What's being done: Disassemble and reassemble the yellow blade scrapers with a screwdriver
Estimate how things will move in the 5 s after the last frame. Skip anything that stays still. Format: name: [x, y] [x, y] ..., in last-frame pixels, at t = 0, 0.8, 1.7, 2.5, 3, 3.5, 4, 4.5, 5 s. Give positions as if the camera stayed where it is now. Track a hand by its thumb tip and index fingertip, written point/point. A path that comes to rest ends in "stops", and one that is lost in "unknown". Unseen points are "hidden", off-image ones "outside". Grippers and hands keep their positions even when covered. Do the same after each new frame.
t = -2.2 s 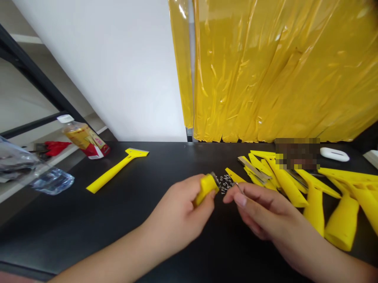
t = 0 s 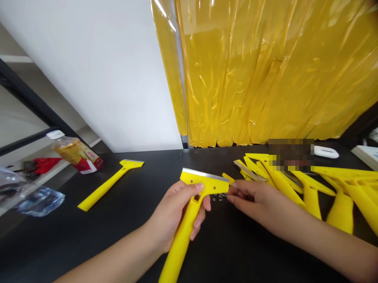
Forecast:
yellow blade scraper: [192, 211] [197, 220] [198, 216] [196, 215] [196, 220] [191, 216] stops
red-handled screwdriver: [248, 194] [256, 188] [255, 189] [257, 193] [257, 185] [247, 171] [256, 183] [249, 199] [251, 198]
left hand: [203, 183]/[210, 212] [210, 192]/[213, 215] [208, 190]/[212, 215] [214, 193]/[213, 212] [212, 192]/[216, 214] [208, 184]/[210, 204] [207, 185]/[203, 207] stops
right hand: [229, 198]/[234, 205] [233, 194]/[235, 206] [234, 195]/[227, 201] [225, 197]/[233, 214] [238, 180]/[229, 174] [245, 176]/[239, 166] [242, 183]/[242, 188] [231, 203]/[233, 204] [235, 201]/[237, 204]

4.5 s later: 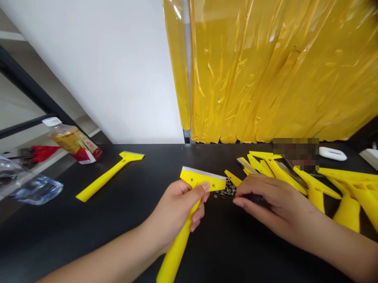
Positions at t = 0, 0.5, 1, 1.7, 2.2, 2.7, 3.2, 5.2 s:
yellow blade scraper: [191, 212] [191, 212] [191, 213] [192, 213] [191, 215] [195, 223] stops
red-handled screwdriver: [255, 198] [258, 197] [258, 197] [260, 197] [268, 194] [268, 192] [268, 192] hidden
left hand: [210, 181]/[206, 203] [210, 181]/[205, 202] [211, 182]/[206, 203] [211, 182]/[206, 203] [213, 184]/[205, 201] [217, 194]/[211, 210] [217, 195]/[212, 212] [219, 194]/[211, 215]
right hand: [236, 202]/[238, 202] [240, 200]/[243, 203] [242, 200]/[244, 204] [242, 199]/[243, 203] [259, 190]/[259, 197] [262, 185]/[261, 189] [262, 185]/[262, 192] unknown

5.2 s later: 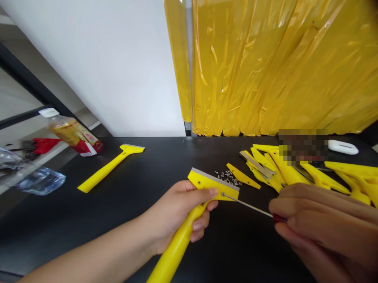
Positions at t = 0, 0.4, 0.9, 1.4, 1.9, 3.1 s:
yellow blade scraper: [194, 215] [192, 211] [190, 179] [188, 178] [187, 176] [185, 172]
red-handled screwdriver: hidden [265, 213] [248, 192] [244, 190] [241, 188] [238, 188]
small screw: [223, 194] [218, 188] [207, 173] hidden hidden hidden
left hand: [220, 188]/[211, 209] [218, 185]/[207, 205] [203, 175]/[190, 202] [201, 173]/[200, 184] [200, 172]/[202, 179] [198, 168]/[185, 197]

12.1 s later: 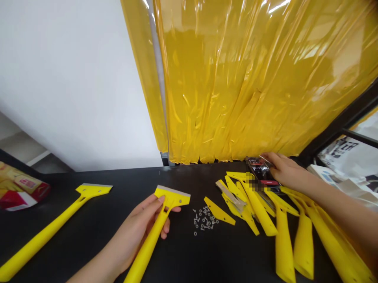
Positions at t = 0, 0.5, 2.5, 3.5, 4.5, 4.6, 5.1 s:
yellow blade scraper: [159, 224] [158, 224] [157, 227] [157, 232] outside outside [180, 277]
red-handled screwdriver: [269, 162] [277, 167] hidden outside [228, 222] stops
small screw: [180, 201] [180, 200] [177, 202] [181, 204] outside outside [210, 274]
left hand: [168, 196]/[173, 201] [168, 196]/[174, 201] [175, 207]/[175, 202] [169, 200]/[174, 203] [201, 259]/[202, 282] [203, 261]/outside [196, 252]/[194, 271]
right hand: [260, 165]/[259, 157] [273, 166]/[263, 158] [212, 257]/[194, 255] [207, 260]/[188, 245] [199, 238]/[199, 249] [198, 244]/[201, 254] [205, 241]/[198, 245]

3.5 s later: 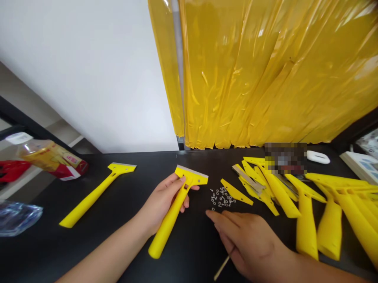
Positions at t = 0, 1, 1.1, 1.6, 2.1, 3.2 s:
yellow blade scraper: [178, 202] [204, 247] [206, 247] [202, 238] [203, 240] [209, 251]
red-handled screwdriver: [226, 262] [249, 198] [247, 199] [247, 198] [247, 199] [243, 210]
small screw: [199, 181] [235, 247] [236, 249] [230, 239] [230, 242] [240, 259]
left hand: [189, 177]/[193, 180] [223, 225]/[222, 244] [224, 227]/[222, 246] [217, 220]/[214, 235] [220, 223]/[215, 236] [225, 230]/[226, 249]
right hand: [224, 230]/[206, 216] [219, 209]/[219, 219] [219, 213]/[220, 223] [225, 212]/[217, 216] [226, 217]/[216, 215] [216, 221]/[210, 230]

